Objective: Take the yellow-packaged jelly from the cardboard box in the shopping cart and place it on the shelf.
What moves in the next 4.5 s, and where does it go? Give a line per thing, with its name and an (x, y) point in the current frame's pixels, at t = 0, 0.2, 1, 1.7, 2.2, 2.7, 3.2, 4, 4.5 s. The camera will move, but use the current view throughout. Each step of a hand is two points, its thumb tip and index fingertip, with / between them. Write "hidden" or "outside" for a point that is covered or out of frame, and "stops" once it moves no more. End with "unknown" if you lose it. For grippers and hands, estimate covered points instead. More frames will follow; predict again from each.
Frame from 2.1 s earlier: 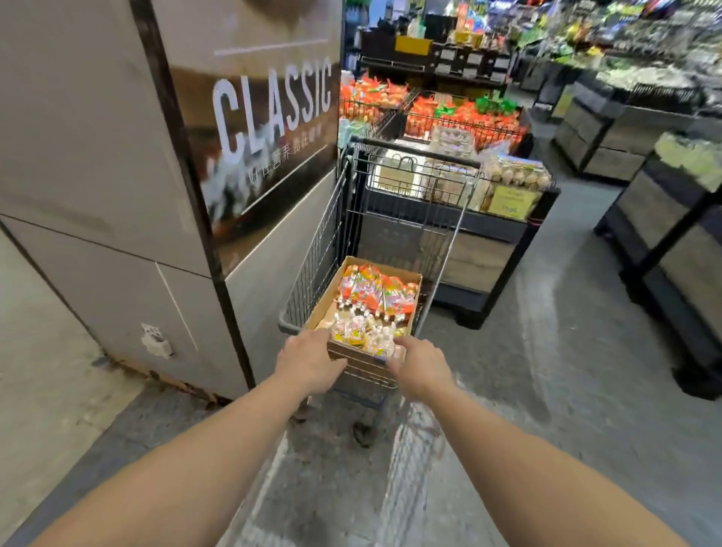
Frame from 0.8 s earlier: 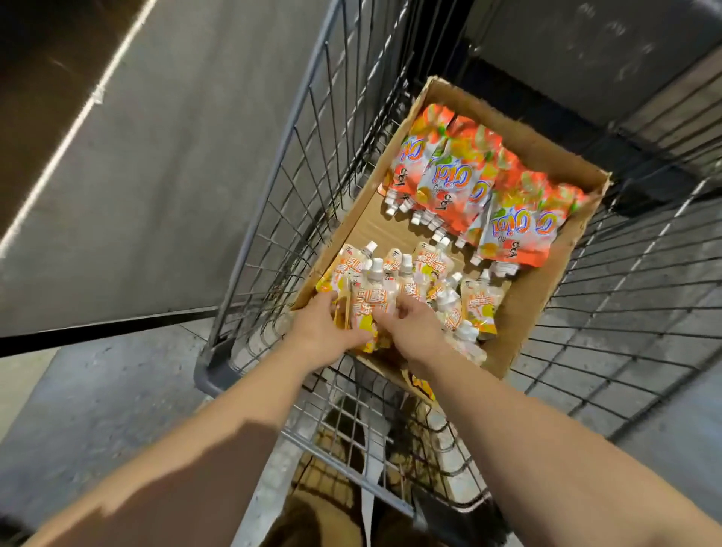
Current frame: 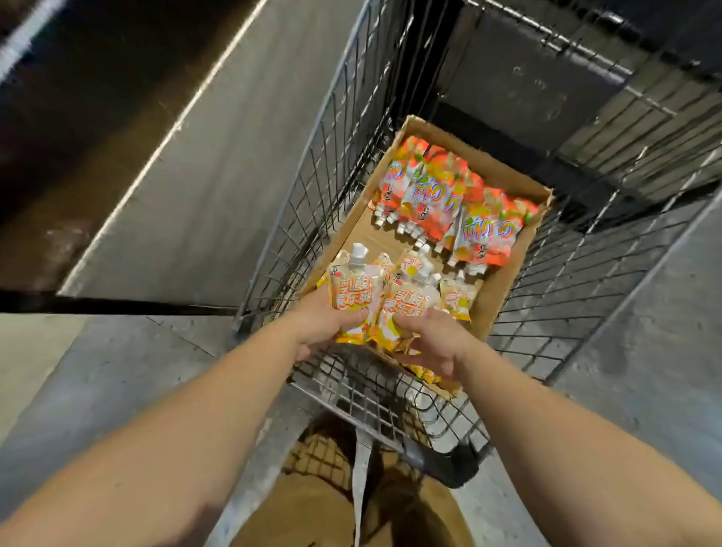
yellow jelly pouch: (354, 295) (341, 313) hidden hidden hidden hidden hidden hidden hidden
yellow jelly pouch: (400, 310) (393, 327) hidden hidden hidden hidden hidden hidden hidden
left hand: (374, 314)/(368, 296) (367, 345)/(365, 315) unknown
right hand: (390, 320)/(392, 318) (377, 354)/(375, 338) unknown

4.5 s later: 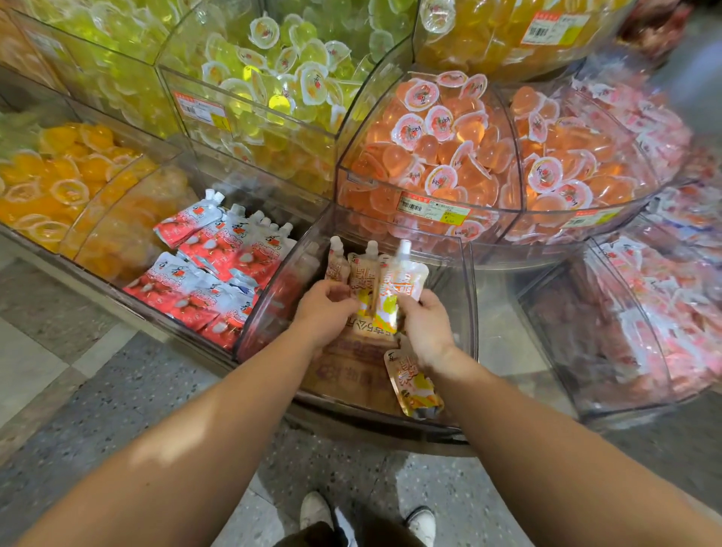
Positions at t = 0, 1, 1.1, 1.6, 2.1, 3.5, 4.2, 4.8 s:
left hand: (360, 301)/(348, 288) (362, 315)/(362, 276) (363, 311)/(354, 277) (692, 423)/(647, 370) outside outside outside outside
right hand: (396, 293)/(393, 300) (394, 320)/(397, 301) (392, 315)/(393, 298) outside outside outside outside outside

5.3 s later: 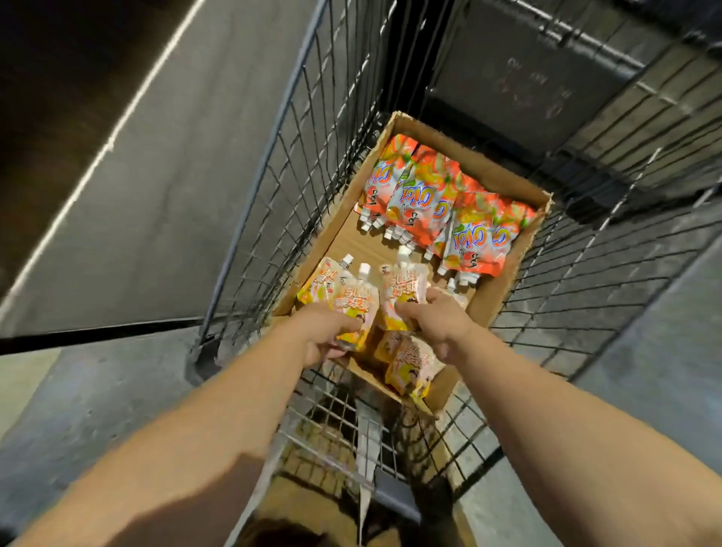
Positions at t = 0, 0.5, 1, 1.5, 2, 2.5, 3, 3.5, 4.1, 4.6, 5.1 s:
yellow jelly pouch: (354, 307) (244, 430) hidden hidden hidden hidden hidden hidden outside outside outside
yellow jelly pouch: (403, 293) (316, 419) hidden hidden hidden hidden outside outside outside outside outside
left hand: (363, 326)/(348, 316) (281, 464)/(281, 440) outside unknown
right hand: (390, 304)/(401, 307) (313, 474)/(306, 467) unknown

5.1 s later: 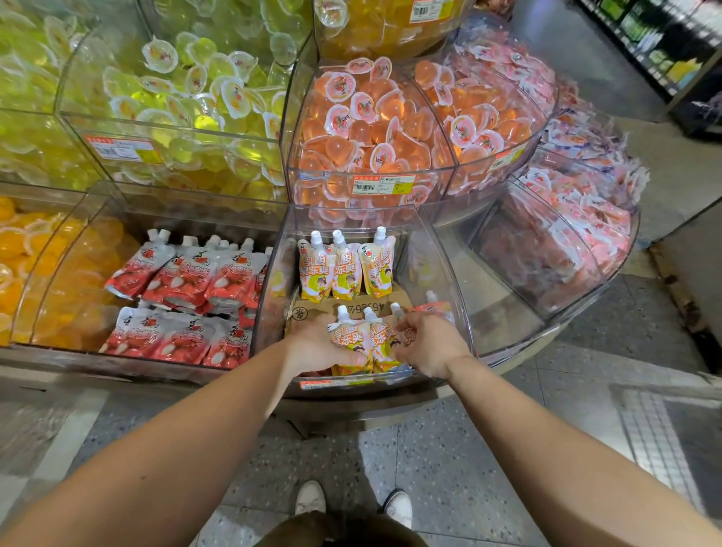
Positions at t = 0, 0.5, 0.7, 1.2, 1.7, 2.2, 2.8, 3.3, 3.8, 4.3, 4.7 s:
yellow jelly pouch: (402, 329) (401, 332) (429, 354) hidden hidden hidden hidden hidden hidden hidden hidden
left hand: (365, 359)/(336, 318) (367, 364)/(348, 344) (381, 339)/(332, 322) outside outside outside outside outside outside outside outside
right hand: (396, 350)/(396, 328) (392, 348)/(387, 334) (455, 325)/(451, 318) outside outside outside outside outside outside outside outside

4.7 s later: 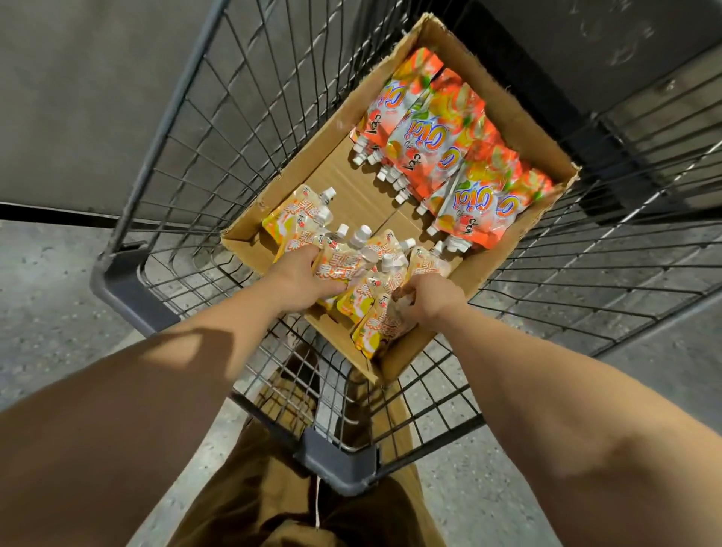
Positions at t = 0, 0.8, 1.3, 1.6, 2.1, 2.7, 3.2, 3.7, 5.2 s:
yellow jelly pouch: (340, 265) (275, 283) outside outside hidden hidden outside outside hidden
yellow jelly pouch: (381, 321) (326, 357) outside hidden hidden outside outside outside outside
left hand: (345, 285)/(324, 262) (290, 322)/(289, 295) outside outside unknown
right hand: (405, 302)/(408, 294) (350, 278)/(341, 295) outside outside outside unknown

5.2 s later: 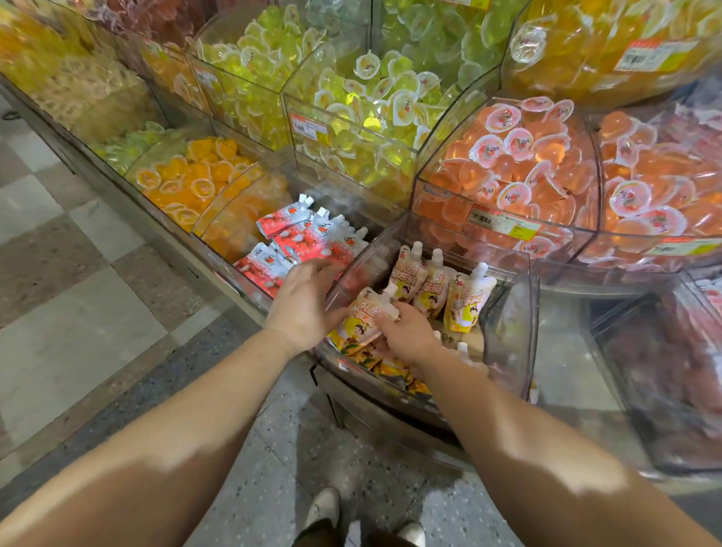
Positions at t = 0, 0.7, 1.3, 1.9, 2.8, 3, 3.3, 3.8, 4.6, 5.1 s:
yellow jelly pouch: (363, 319) (353, 327) (355, 345) hidden hidden hidden hidden hidden hidden hidden
left hand: (352, 313)/(338, 268) (354, 313)/(346, 255) (611, 390)/(583, 321) outside unknown
right hand: (377, 310)/(380, 312) (362, 318)/(389, 311) (614, 396)/(644, 368) unknown

